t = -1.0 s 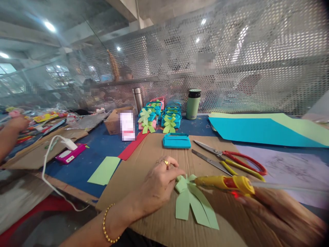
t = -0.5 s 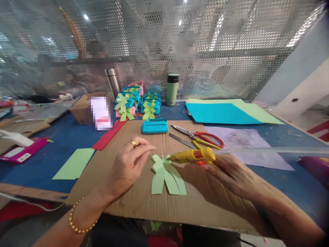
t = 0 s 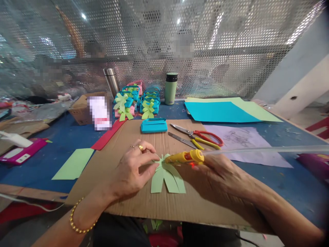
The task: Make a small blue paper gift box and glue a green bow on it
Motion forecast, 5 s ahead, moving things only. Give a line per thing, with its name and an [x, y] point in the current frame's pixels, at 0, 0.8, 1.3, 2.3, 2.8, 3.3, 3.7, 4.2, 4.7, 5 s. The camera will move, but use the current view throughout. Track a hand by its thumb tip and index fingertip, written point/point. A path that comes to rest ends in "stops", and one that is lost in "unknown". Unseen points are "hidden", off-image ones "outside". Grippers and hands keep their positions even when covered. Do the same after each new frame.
light green paper bow: [164, 169] [165, 170] [165, 170] [161, 171] [161, 166] [160, 163] [165, 162] [162, 166] stops
yellow hot glue gun: [187, 158] [187, 156] [188, 158] [193, 156] [194, 155] [195, 155] [196, 155] [195, 153] [190, 157] [188, 158]
left hand: [156, 161]/[160, 161] [156, 168]/[159, 169] [156, 167]/[161, 167] [151, 164]/[162, 160] [168, 207]/[170, 183] [169, 192]/[169, 190] [160, 173]/[174, 171] [160, 170]/[167, 170] [157, 168]/[156, 172] [154, 169]/[157, 162]
right hand: [193, 164]/[194, 174] [193, 162]/[194, 171] [194, 165]/[200, 176] [197, 162]/[207, 172] unknown

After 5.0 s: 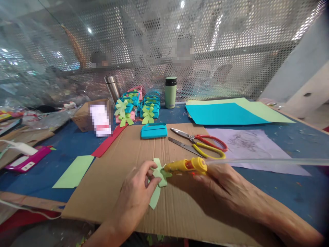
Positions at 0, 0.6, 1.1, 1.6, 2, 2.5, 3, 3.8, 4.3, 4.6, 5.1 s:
left hand: [153, 177]/[156, 169] [153, 174]/[156, 172] [153, 174]/[156, 172] [157, 172]/[159, 171] [158, 171]/[162, 171] [153, 169]/[158, 173] [154, 175]/[160, 183] [153, 176]/[162, 179] [153, 176]/[160, 181] [153, 175]/[160, 182] [153, 176]/[158, 184]
right hand: [192, 172]/[199, 188] [194, 171]/[201, 187] [194, 171]/[200, 185] [193, 173]/[201, 188] [192, 175]/[200, 189] [192, 175]/[199, 190] [194, 169]/[200, 185] [191, 171]/[201, 186] [192, 174]/[202, 188] [192, 172]/[203, 185] [192, 173]/[206, 188]

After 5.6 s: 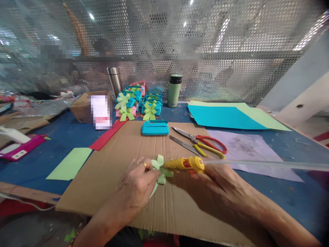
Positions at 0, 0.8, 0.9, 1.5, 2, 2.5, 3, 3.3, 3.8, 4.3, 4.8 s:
left hand: [154, 173]/[162, 176] [155, 173]/[163, 176] [154, 173]/[163, 175] [154, 173]/[161, 177] [155, 174]/[161, 178] [154, 174]/[162, 178] [155, 174]/[156, 185] [154, 175]/[155, 186] [154, 174]/[157, 184] [155, 175]/[155, 186] [155, 174]/[159, 181]
right hand: [191, 171]/[195, 186] [193, 172]/[200, 189] [193, 172]/[197, 187] [193, 175]/[192, 184] [191, 172]/[197, 189] [190, 172]/[199, 188] [197, 175]/[210, 187] [197, 173]/[208, 184] [193, 175]/[197, 185] [196, 173]/[208, 185] [196, 172]/[205, 180]

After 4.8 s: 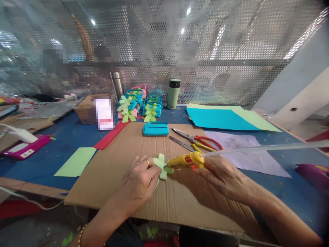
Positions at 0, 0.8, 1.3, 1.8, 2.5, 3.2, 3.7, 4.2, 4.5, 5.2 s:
light green paper bow: [162, 169] [162, 168] [163, 168] [162, 172] [156, 172] [162, 177] [161, 174] [159, 167] [160, 167] [156, 171]
yellow hot glue gun: [188, 160] [187, 162] [197, 160] [275, 161] [245, 157] [241, 157] stops
left hand: [157, 170]/[161, 177] [157, 172]/[160, 177] [157, 172]/[159, 177] [156, 173]/[163, 171] [157, 158]/[165, 148] [160, 174]/[167, 166] [154, 169]/[165, 160] [152, 162]/[160, 148] [153, 155]/[155, 143] [154, 162]/[155, 168]
right hand: [194, 167]/[202, 175] [191, 169]/[201, 177] [204, 170]/[212, 180] [278, 173]/[263, 165] [258, 160]/[250, 152] [179, 160]/[177, 166] [168, 159]/[169, 159] [167, 166]/[167, 163] [173, 165]/[170, 165] [161, 162]/[160, 161]

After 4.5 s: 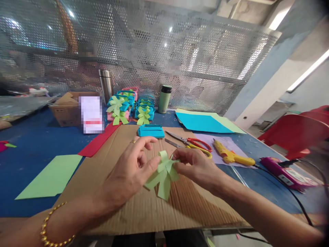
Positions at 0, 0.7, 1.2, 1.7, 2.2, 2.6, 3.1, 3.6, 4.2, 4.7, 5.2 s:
light green paper bow: [164, 171] [162, 176] [161, 178] [159, 178] [159, 179] [159, 179] [159, 179] [159, 180] [156, 165] [158, 164] [160, 157]
left hand: [159, 158]/[158, 146] [159, 166]/[159, 173] [161, 168]/[157, 173] [159, 167]/[156, 174] [159, 168]/[156, 175] [160, 167]/[155, 174] [158, 168]/[155, 174] [159, 168]/[157, 176] [154, 160]/[157, 157] [156, 167]/[158, 150] [163, 160]/[162, 147]
right hand: [176, 167]/[173, 167] [167, 165]/[164, 164] [172, 165]/[163, 165] [172, 167]/[162, 167] [173, 167]/[162, 167] [174, 167]/[163, 168] [175, 169]/[165, 172] [176, 169]/[166, 173] [213, 170]/[204, 170] outside/[245, 242] [267, 185]/[250, 177]

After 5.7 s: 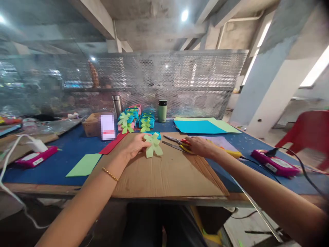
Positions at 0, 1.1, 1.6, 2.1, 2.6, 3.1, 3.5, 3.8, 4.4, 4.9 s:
light green paper bow: [153, 144] [148, 144] [153, 153] [152, 152] [156, 156] [156, 157] [157, 158] [158, 158] [159, 158] [158, 153]
scissors with red and yellow handles: [182, 144] [205, 204] [197, 205] [196, 204] [196, 204] [196, 205] [198, 205] [200, 208] [203, 210] [200, 211]
left hand: [154, 145]/[153, 137] [149, 145]/[148, 139] [156, 154]/[154, 144] [154, 152]/[153, 145] [159, 155]/[156, 147] [160, 156]/[155, 149] [161, 157]/[157, 151] [161, 158]/[158, 151] [161, 161]/[159, 151] [160, 152]/[157, 145]
right hand: [182, 147]/[183, 143] [210, 226]/[196, 198] [199, 228]/[189, 202] [196, 225]/[189, 203] [194, 224]/[187, 201] [193, 222]/[188, 203] [194, 221]/[190, 205] [194, 223]/[192, 209] [195, 222]/[198, 217] [198, 220]/[190, 214]

